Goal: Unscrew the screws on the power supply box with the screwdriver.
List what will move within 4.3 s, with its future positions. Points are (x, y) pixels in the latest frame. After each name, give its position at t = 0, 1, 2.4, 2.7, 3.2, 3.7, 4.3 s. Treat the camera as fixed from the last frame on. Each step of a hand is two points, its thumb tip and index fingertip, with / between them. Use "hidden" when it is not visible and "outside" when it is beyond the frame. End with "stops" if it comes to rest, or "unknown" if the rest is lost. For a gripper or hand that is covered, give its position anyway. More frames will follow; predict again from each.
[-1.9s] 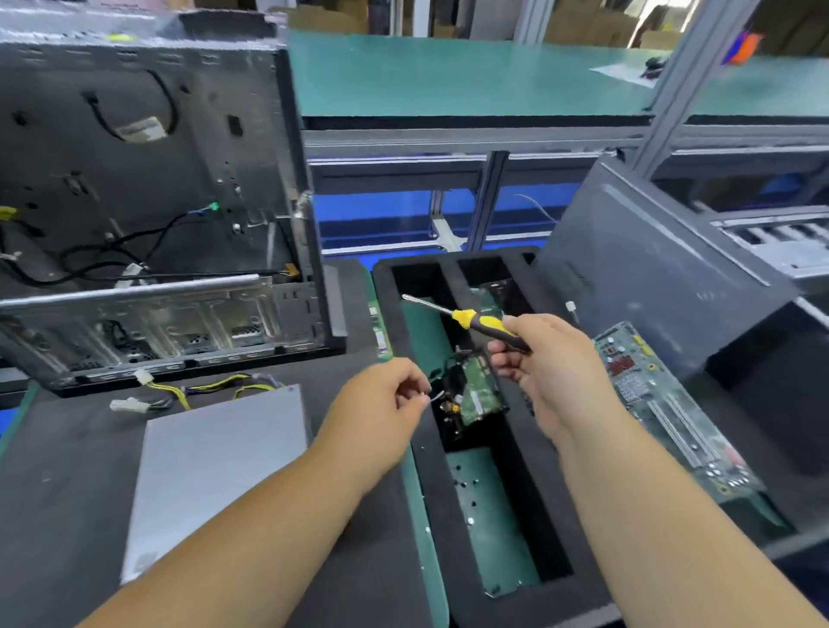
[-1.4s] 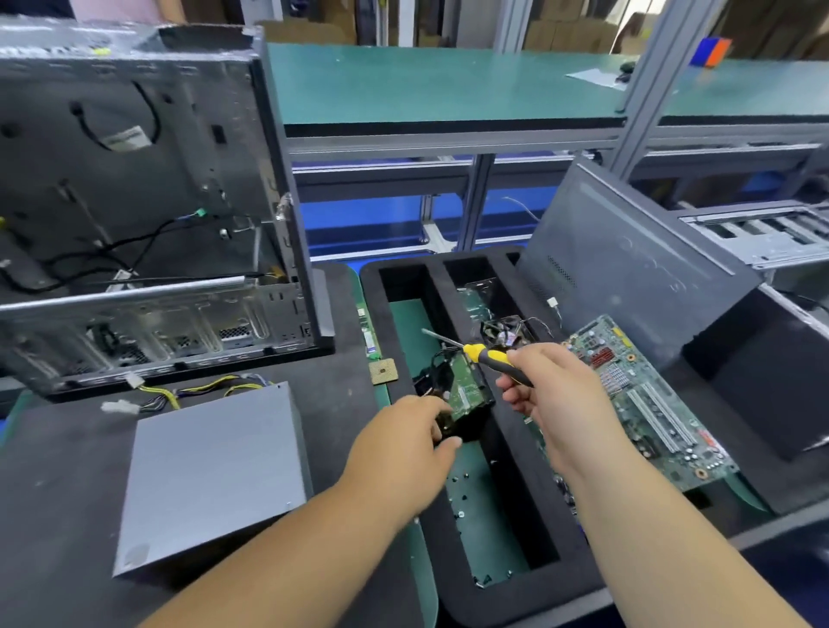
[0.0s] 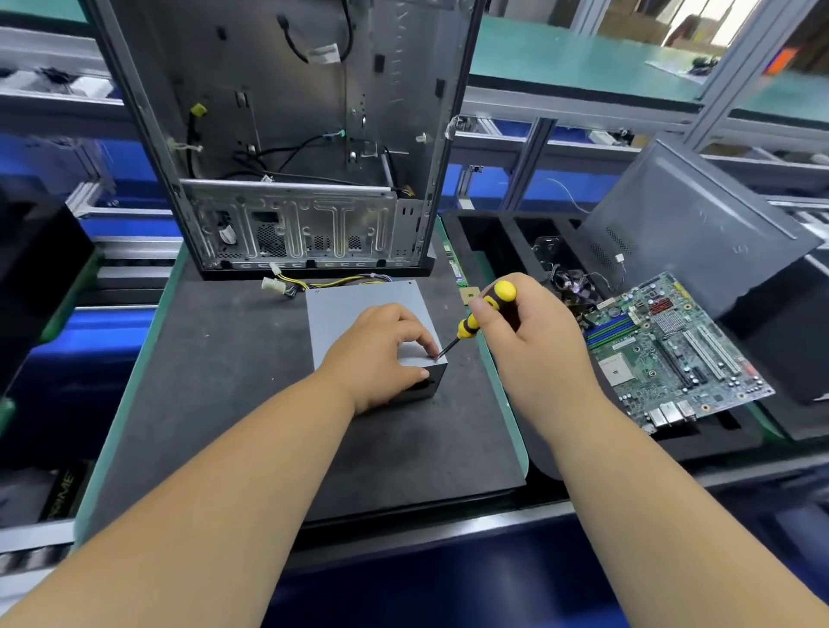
yellow and black screwdriver: (473, 322) (467, 324) (469, 304) (468, 301) (463, 300) (466, 304) (457, 300)
left hand: (429, 370)/(440, 356) (429, 372)/(437, 358) (431, 370)/(429, 352) (439, 370)/(438, 353) (438, 371)/(438, 354) (440, 360)/(447, 330) (451, 308)/(461, 297)
right hand: (474, 299)/(489, 319) (461, 307)/(476, 319) (471, 285)/(470, 278) (472, 287)/(469, 281) (451, 275)/(470, 272) (465, 285)/(465, 287) (439, 266)/(461, 262)

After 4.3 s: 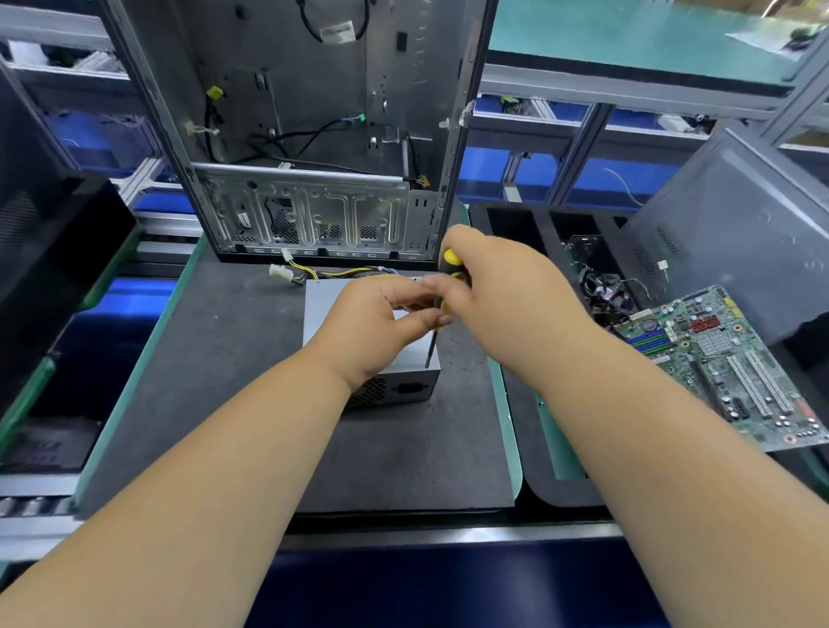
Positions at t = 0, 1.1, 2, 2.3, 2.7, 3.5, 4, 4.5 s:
left hand: (442, 314)/(453, 303) (425, 377)/(426, 360) stops
right hand: (425, 270)/(450, 267) (446, 285)/(429, 285) (429, 274)/(448, 277) (445, 278)/(455, 285) (442, 276)/(444, 277) (434, 268)/(451, 277) (439, 270)/(452, 273) (442, 279)/(449, 279)

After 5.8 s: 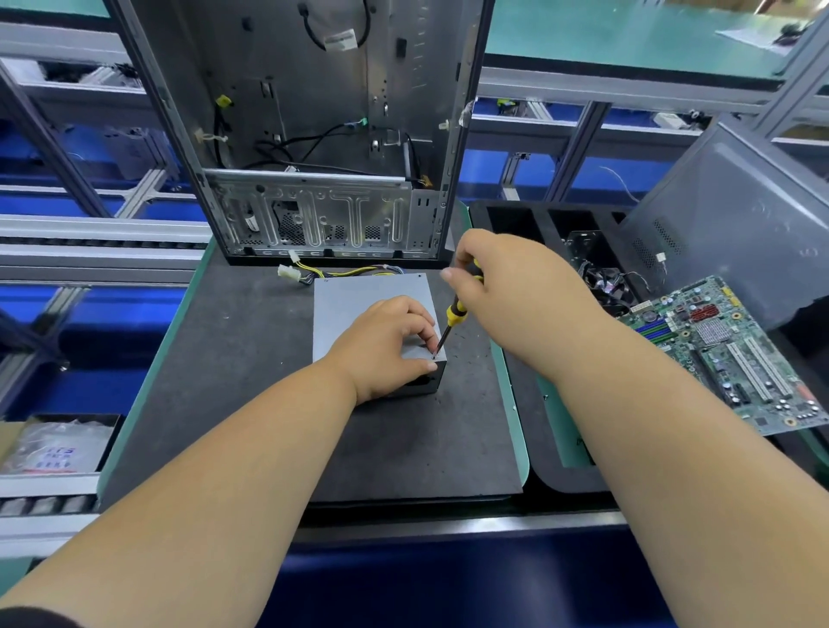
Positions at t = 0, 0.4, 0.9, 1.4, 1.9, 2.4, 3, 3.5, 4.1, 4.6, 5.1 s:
right hand: (445, 264)/(464, 271) (446, 279)/(440, 274) (440, 259)/(465, 261) (437, 252)/(467, 272) (450, 262)/(465, 272) (442, 268)/(468, 265) (433, 255)/(463, 277) (448, 267)/(452, 270) (429, 266)/(456, 274) (456, 271)/(457, 273) (455, 274)/(447, 268)

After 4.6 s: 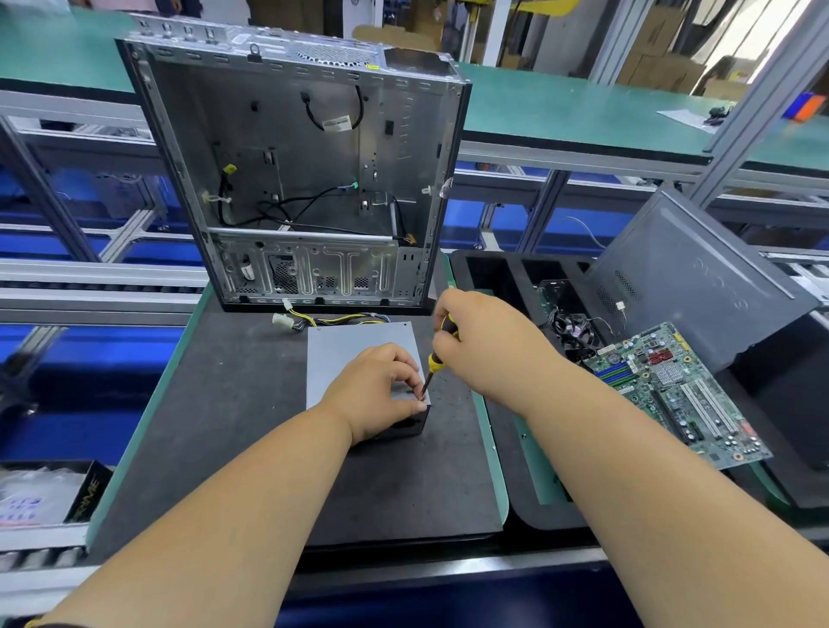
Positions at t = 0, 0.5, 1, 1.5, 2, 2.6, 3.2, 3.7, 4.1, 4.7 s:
left hand: (426, 408)/(421, 402) (416, 417)/(419, 395) (422, 408)/(418, 399) (422, 400)/(418, 394) (421, 395)/(418, 392) (420, 404)/(421, 395) (393, 405)/(416, 387) (385, 402)/(417, 382) (427, 393)/(423, 399) (420, 399)/(418, 397)
right hand: (438, 327)/(439, 328) (438, 330)/(430, 323) (440, 321)/(435, 315) (426, 321)/(427, 316) (414, 321)/(433, 315) (423, 319)/(431, 317) (430, 323)/(424, 310) (438, 319)/(427, 304) (420, 317)/(446, 315) (423, 320)/(436, 310)

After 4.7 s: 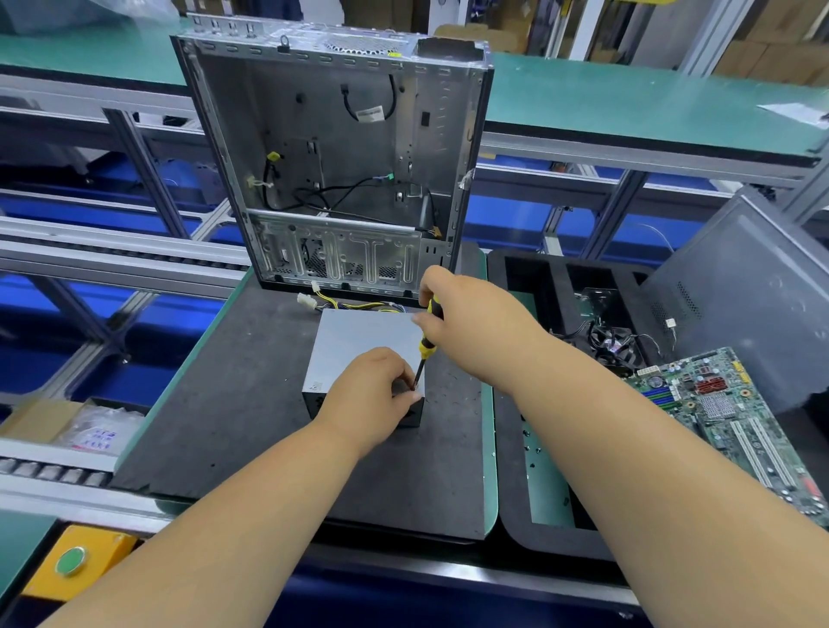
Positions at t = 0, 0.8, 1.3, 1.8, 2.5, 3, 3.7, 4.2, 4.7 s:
yellow and black screwdriver: (427, 346) (424, 343) (438, 338) (592, 340) (582, 338) (391, 275) (342, 258) stops
left hand: (415, 391)/(412, 388) (417, 391)/(419, 390) (410, 383)/(412, 385) (521, 396)/(528, 399) (510, 374)/(526, 372) (337, 312)/(327, 298) stops
right hand: (412, 308)/(429, 300) (399, 316)/(424, 308) (438, 307)/(447, 305) (620, 320)/(624, 335) (603, 327)/(604, 337) (406, 257)/(410, 267) (348, 235)/(355, 248) (347, 233)/(355, 246) (341, 232)/(349, 244)

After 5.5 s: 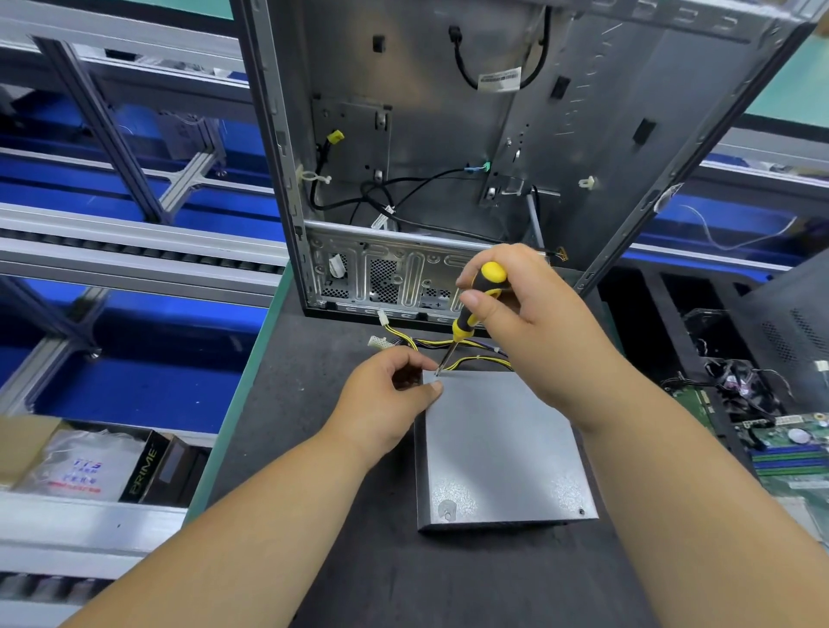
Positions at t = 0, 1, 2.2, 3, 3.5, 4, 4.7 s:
yellow and black screwdriver: (468, 319) (478, 329) (487, 318) (504, 321) (491, 324) (469, 314) (471, 320)
left hand: (439, 383)/(439, 367) (441, 384)/(440, 367) (429, 376)/(440, 372) stops
right hand: (466, 292)/(459, 282) (512, 260)/(491, 306) (509, 277)/(496, 304) (541, 258)/(520, 293) (511, 271)/(498, 307) (461, 302)/(473, 261) (467, 309)/(470, 273)

